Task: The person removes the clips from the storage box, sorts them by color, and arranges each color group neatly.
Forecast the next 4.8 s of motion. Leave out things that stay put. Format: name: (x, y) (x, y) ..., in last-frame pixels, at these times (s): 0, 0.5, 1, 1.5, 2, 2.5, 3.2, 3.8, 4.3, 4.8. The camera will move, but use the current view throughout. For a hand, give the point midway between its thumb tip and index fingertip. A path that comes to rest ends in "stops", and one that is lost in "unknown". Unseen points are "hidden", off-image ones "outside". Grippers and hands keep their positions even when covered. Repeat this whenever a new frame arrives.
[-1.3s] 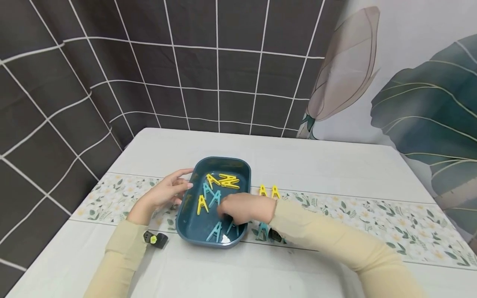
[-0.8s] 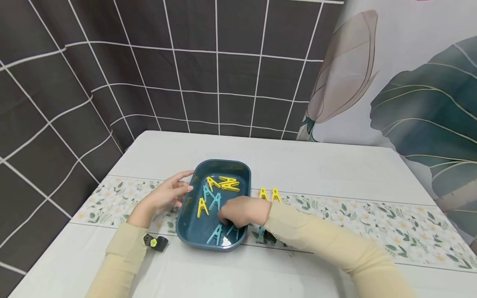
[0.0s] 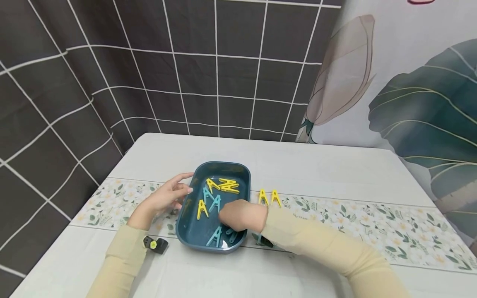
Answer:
teal clothespin: (232, 233) (230, 231) (229, 224) (231, 214) (236, 211) (249, 217) (281, 220) (296, 224) (299, 231) (298, 232)
right hand: (234, 227) (234, 226) (233, 222) (231, 215) (236, 211) (253, 213) (284, 216) (298, 220) (301, 227) (300, 227)

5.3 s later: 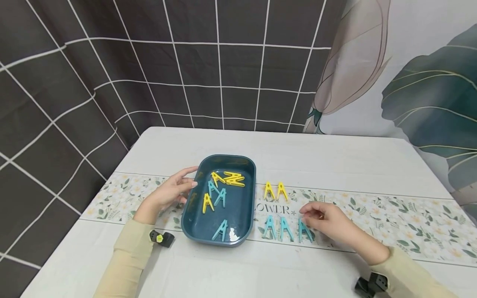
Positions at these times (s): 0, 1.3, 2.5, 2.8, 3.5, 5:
teal clothespin: (221, 230) (221, 230) (221, 230) (221, 230) (220, 232) (220, 216)
right hand: (305, 218) (261, 219) (220, 225) (219, 228) (221, 226) (222, 218)

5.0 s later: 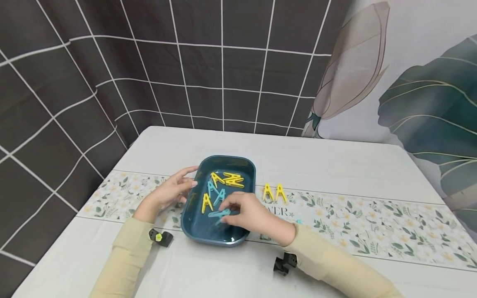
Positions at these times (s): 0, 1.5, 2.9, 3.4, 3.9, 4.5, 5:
teal clothespin: (220, 215) (277, 181) (297, 194) stops
right hand: (222, 218) (279, 180) (298, 189) (299, 188) (297, 187) (299, 177) (289, 175)

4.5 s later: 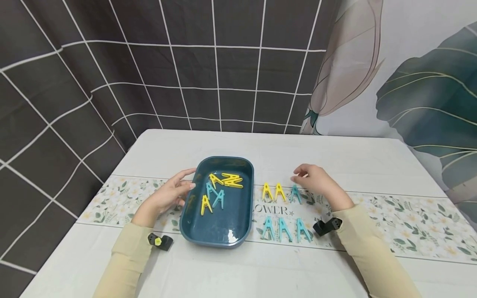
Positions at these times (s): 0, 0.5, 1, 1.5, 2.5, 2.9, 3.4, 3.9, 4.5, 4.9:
right hand: (297, 176) (287, 174) (274, 175) (261, 178) (243, 184) (235, 189) (224, 195) (215, 193) (217, 196) (220, 200)

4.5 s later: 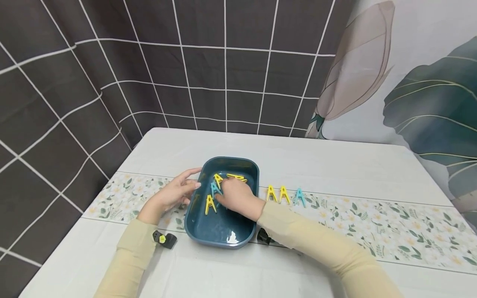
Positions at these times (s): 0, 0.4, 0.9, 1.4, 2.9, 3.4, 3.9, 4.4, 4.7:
teal clothespin: (223, 199) (223, 200) (223, 199) (223, 198) (223, 199) (226, 194) (234, 192) (245, 192) (251, 190)
right hand: (222, 196) (224, 201) (223, 196) (227, 199) (220, 197) (223, 191) (231, 187) (244, 187) (252, 185)

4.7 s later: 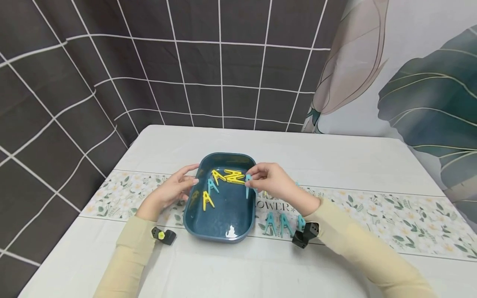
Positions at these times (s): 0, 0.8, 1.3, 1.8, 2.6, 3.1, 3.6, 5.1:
teal clothespin: (249, 185) (271, 186) (284, 188) (293, 193) (307, 203) (319, 212) (322, 220) (324, 228)
right hand: (249, 181) (274, 182) (286, 184) (296, 187) (310, 196) (320, 204) (323, 214) (321, 206)

